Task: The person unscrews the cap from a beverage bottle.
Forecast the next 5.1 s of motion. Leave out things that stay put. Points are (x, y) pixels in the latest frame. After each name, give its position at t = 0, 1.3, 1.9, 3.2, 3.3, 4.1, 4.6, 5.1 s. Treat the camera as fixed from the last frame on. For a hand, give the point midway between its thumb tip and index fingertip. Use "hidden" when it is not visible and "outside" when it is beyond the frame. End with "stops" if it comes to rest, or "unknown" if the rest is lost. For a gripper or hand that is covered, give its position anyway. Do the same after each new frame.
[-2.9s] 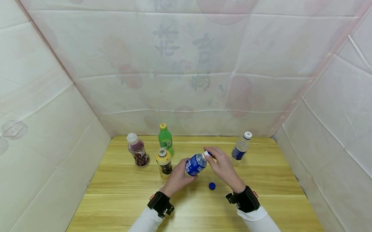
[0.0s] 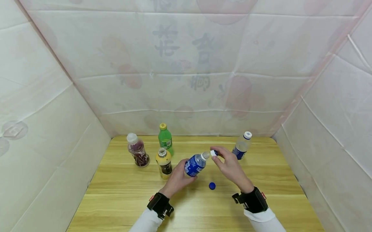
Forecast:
clear bottle with blue label: (194, 167) (193, 165) (193, 165) (194, 166) (194, 165) (196, 166) (206, 156) (211, 146)
white bottle cap with blue logo: (214, 153) (219, 183) (220, 184) hidden hidden hidden (221, 184) (221, 184)
right hand: (209, 155) (216, 186) (216, 188) (200, 161) (199, 160) (198, 161) (208, 149) (211, 139)

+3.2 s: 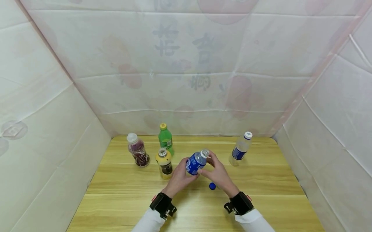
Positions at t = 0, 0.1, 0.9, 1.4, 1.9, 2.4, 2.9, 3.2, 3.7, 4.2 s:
clear bottle with blue label: (194, 166) (194, 166) (196, 166) (206, 156) (211, 146) stops
left hand: (192, 168) (192, 168) (193, 169) (188, 169) (186, 173) (186, 174) (186, 173) (186, 172) (183, 163) (174, 153)
right hand: (200, 161) (199, 160) (198, 161) (208, 149) (211, 139) (210, 138) (211, 139) (212, 140) (215, 145) (216, 149)

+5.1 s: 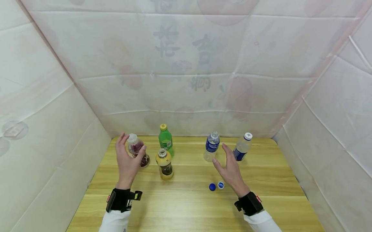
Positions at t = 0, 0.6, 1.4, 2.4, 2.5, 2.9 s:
purple juice bottle: (138, 151) (138, 151) (137, 151) (135, 147) (135, 146) (141, 140)
translucent white bottle cap: (133, 138) (132, 138) (132, 138) (131, 129) (133, 127) (139, 119)
left hand: (132, 142) (131, 145) (131, 148) (131, 145) (132, 143) (139, 137)

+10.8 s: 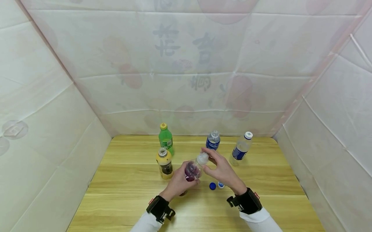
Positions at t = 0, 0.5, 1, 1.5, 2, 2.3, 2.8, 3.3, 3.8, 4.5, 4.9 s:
translucent white bottle cap: (203, 158) (206, 159) (206, 160) (205, 161) (205, 161) (204, 159) (205, 159) (205, 159) (208, 157) (215, 162) (215, 165)
right hand: (199, 158) (200, 156) (199, 159) (198, 160) (197, 161) (200, 155) (199, 159) (199, 159) (202, 158) (210, 163) (211, 167)

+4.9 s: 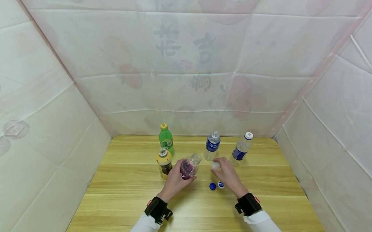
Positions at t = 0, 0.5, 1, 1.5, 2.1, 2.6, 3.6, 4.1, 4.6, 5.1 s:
purple juice bottle: (188, 169) (188, 169) (189, 169) (189, 168) (189, 168) (191, 169) (191, 169) (191, 168) (195, 163) (196, 153)
left hand: (188, 171) (188, 171) (189, 171) (189, 170) (190, 170) (190, 171) (191, 171) (190, 169) (183, 175) (181, 181)
right hand: (211, 167) (210, 172) (210, 173) (209, 174) (212, 159) (200, 161) (192, 164) (192, 164) (198, 155) (195, 147)

